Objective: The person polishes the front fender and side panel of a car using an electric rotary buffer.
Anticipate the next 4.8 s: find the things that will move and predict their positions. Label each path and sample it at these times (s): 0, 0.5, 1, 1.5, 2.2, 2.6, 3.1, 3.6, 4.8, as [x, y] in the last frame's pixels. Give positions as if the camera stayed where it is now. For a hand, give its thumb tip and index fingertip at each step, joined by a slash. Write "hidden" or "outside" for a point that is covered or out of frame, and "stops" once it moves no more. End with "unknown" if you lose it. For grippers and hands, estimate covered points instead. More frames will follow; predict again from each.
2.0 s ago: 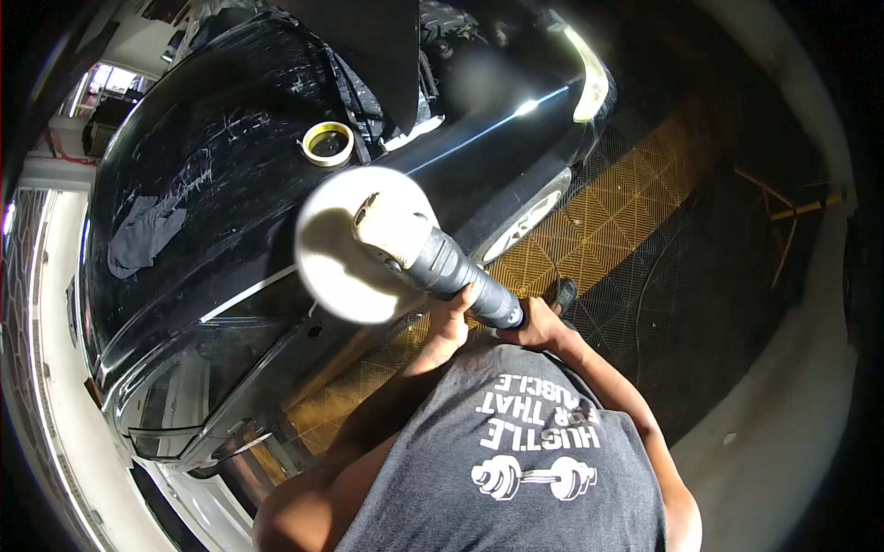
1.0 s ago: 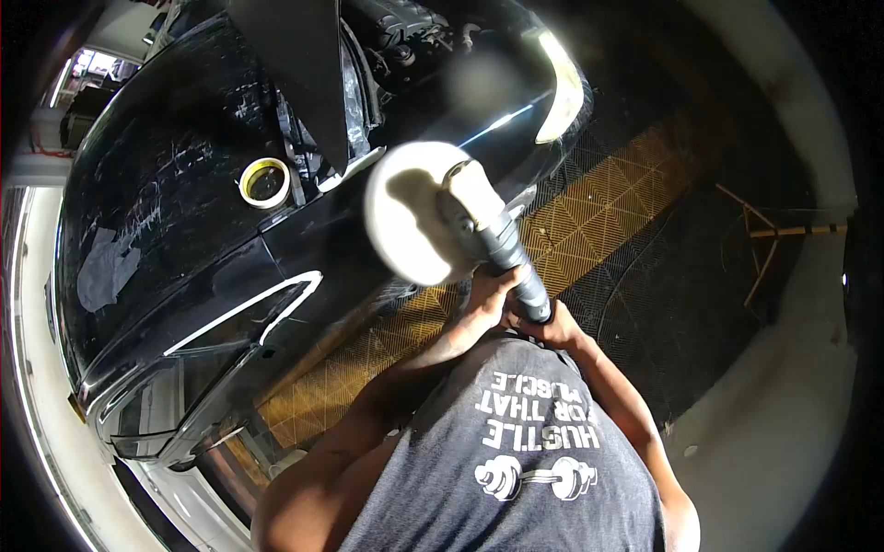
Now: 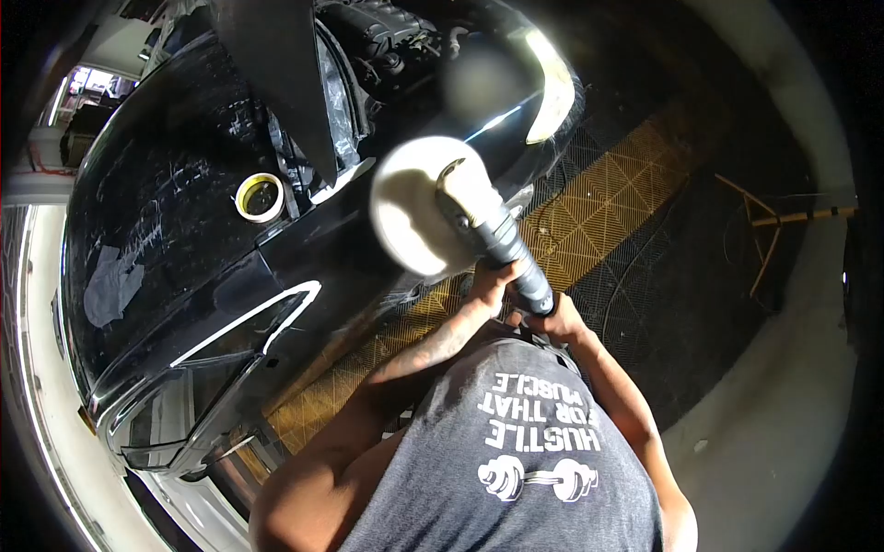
electric rotary buffer with white pad: [479, 215] [451, 243] [471, 219] [475, 216] [441, 242] [489, 196] [442, 245] [481, 214] [497, 197]
left hand: [521, 264]/[517, 253] [504, 288]/[497, 273] [513, 270]/[508, 256] [520, 268]/[512, 253] [497, 286]/[490, 269] [530, 248]/[525, 231] [499, 290]/[490, 271] [521, 267]/[515, 250] [525, 256]/[520, 241]
right hand: [527, 322]/[534, 306] [520, 333]/[522, 314] [518, 322]/[524, 308] [525, 323]/[531, 306] [510, 331]/[517, 312] [527, 307]/[535, 304] [512, 332]/[514, 314] [518, 319]/[523, 303] [500, 300]/[505, 299]

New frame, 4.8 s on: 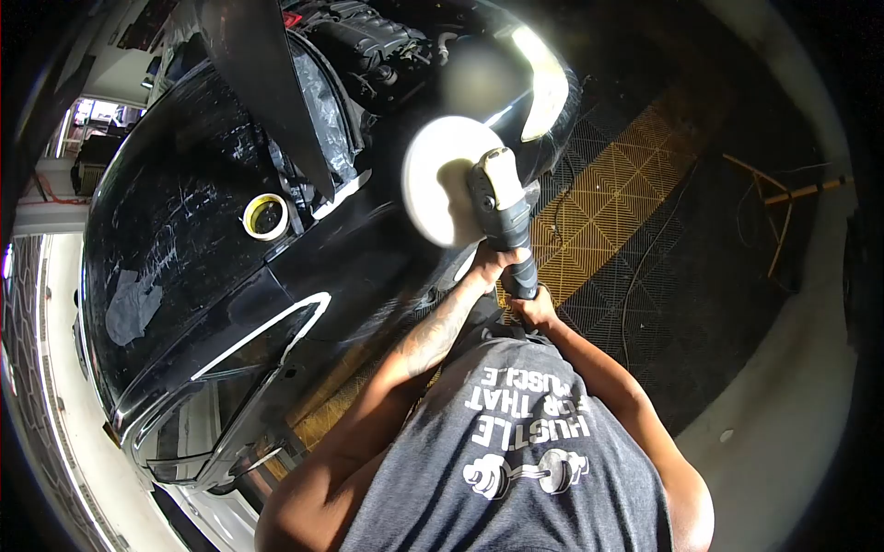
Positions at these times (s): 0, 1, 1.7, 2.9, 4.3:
electric rotary buffer with white pad: [496, 197] [455, 247] [495, 222] [461, 244] [461, 233]
left hand: [525, 254]/[521, 239] [507, 292]/[491, 265] [519, 278]/[518, 260] [492, 304]/[491, 286] [505, 290]/[501, 271]
right hand: [508, 300]/[514, 299] [512, 322]/[516, 308] [493, 320]/[497, 319] [489, 341]/[500, 342] [504, 330]/[515, 327]

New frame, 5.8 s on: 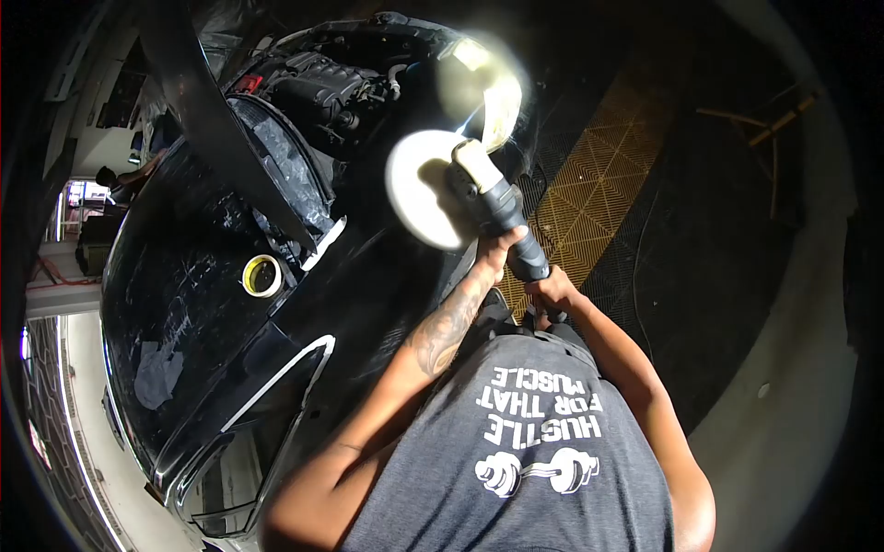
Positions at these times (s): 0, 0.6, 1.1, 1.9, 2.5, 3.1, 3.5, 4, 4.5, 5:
electric rotary buffer with white pad: [482, 192] [457, 218] [452, 238] [456, 241] [409, 299] [462, 235] [444, 256] [462, 225] [483, 192] [463, 224]
left hand: [523, 231]/[517, 220] [503, 260]/[497, 249] [504, 272]/[493, 258] [484, 295]/[484, 279] [448, 347]/[445, 329] [498, 282]/[494, 270] [497, 289]/[487, 273] [509, 265]/[500, 252] [521, 233]/[514, 219] [506, 266]/[501, 253]
right hand: [529, 289]/[537, 288] [510, 312]/[519, 306] [518, 318]/[525, 312] [479, 340]/[486, 340] [462, 373]/[472, 364] [500, 331]/[509, 328] [513, 334]/[519, 324] [514, 316]/[523, 311] [520, 291]/[529, 291] [509, 315]/[516, 312]

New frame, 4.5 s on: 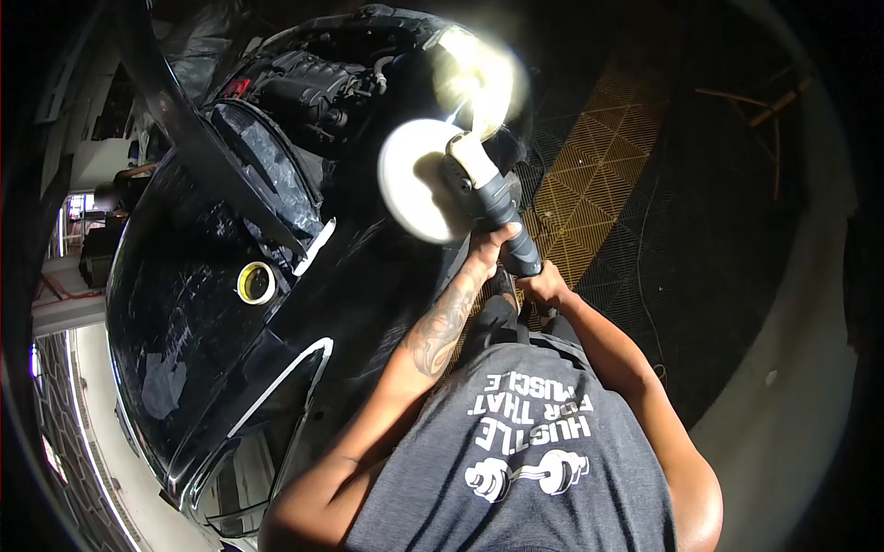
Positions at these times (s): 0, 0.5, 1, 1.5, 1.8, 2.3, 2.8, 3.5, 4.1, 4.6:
electric rotary buffer with white pad: [474, 185] [455, 219] [439, 240] [471, 207] [446, 257] [403, 318] [420, 296] [434, 256] [442, 232] [454, 201]
left hand: [514, 227]/[507, 213] [500, 262]/[496, 248] [493, 275]/[484, 260] [504, 256]/[501, 241] [475, 309]/[475, 294] [429, 372]/[430, 359] [453, 352]/[451, 330] [482, 298]/[479, 279] [489, 265]/[488, 252] [501, 221]/[501, 207]
right hand: [517, 285]/[527, 285] [506, 311]/[515, 307] [510, 318]/[518, 306] [500, 309]/[506, 309] [476, 348]/[483, 345] [452, 383]/[456, 377] [476, 370]/[489, 360] [513, 340]/[528, 334] [527, 314]/[535, 305] [536, 267]/[543, 260]

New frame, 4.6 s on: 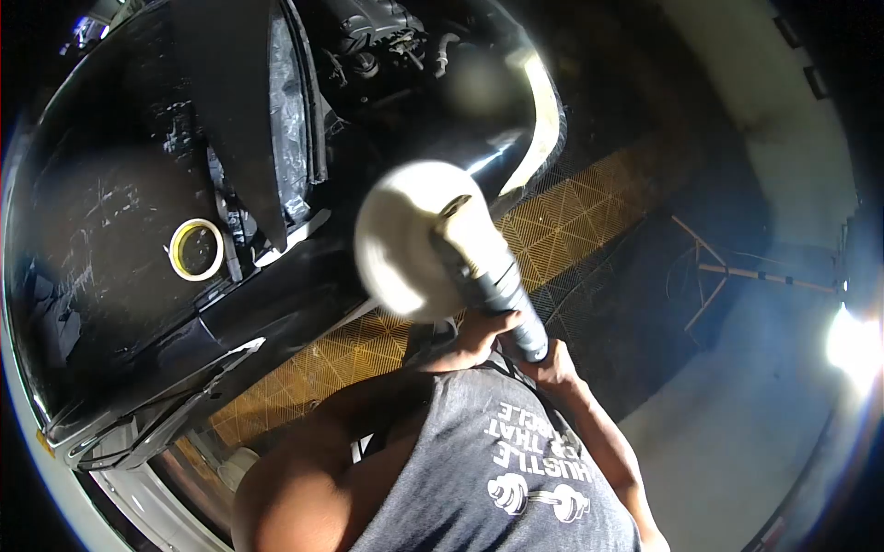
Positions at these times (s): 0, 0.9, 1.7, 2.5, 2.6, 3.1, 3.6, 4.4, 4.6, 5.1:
electric rotary buffer with white pad: [470, 258] [446, 260] [474, 236] [557, 167] [560, 158] [584, 125] [573, 120] [559, 152] [574, 122] [526, 173]
left hand: [516, 316]/[514, 294] [513, 304]/[504, 275] [531, 274]/[533, 262] [608, 192]/[608, 200] [610, 183]/[612, 192] [621, 151]/[616, 151] [615, 142]/[608, 144] [573, 100]/[551, 84] [563, 78]/[561, 81] [505, 124]/[501, 114]
right hand: [520, 361]/[523, 353] [540, 361]/[534, 340] [564, 345]/[563, 331] [637, 274]/[640, 274] [637, 265]/[640, 268] [643, 232]/[645, 235] [636, 222]/[636, 221] [616, 244]/[606, 230] [629, 217]/[627, 215] [601, 247]/[589, 231]

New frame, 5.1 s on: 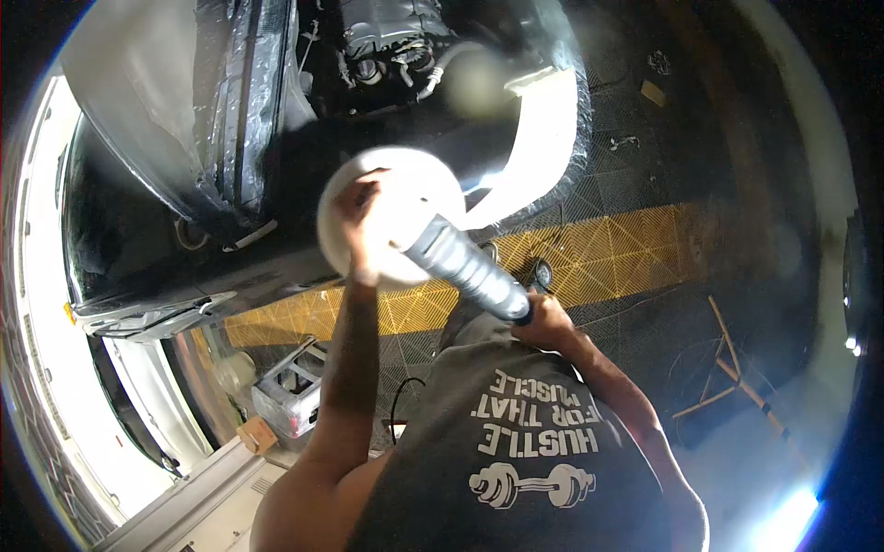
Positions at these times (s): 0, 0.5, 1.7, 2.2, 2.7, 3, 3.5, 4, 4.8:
electric rotary buffer with white pad: [425, 235] [458, 231] [477, 249] [456, 242] [448, 239] [499, 198] [520, 199] [421, 246] [528, 174]
left hand: [384, 193]/[388, 179] [425, 185]/[431, 176] [477, 210]/[478, 201] [412, 196]/[417, 186] [397, 191]/[401, 185] [481, 132]/[485, 131] [508, 126]/[511, 125] [356, 191]/[368, 180] [518, 95]/[515, 99]
right hand: [517, 325]/[518, 303] [529, 324]/[535, 307] [520, 331]/[525, 317] [518, 324]/[529, 309] [534, 324]/[544, 308] [565, 307]/[574, 292] [569, 310]/[581, 311] [520, 331]/[528, 320] [574, 296]/[581, 298]

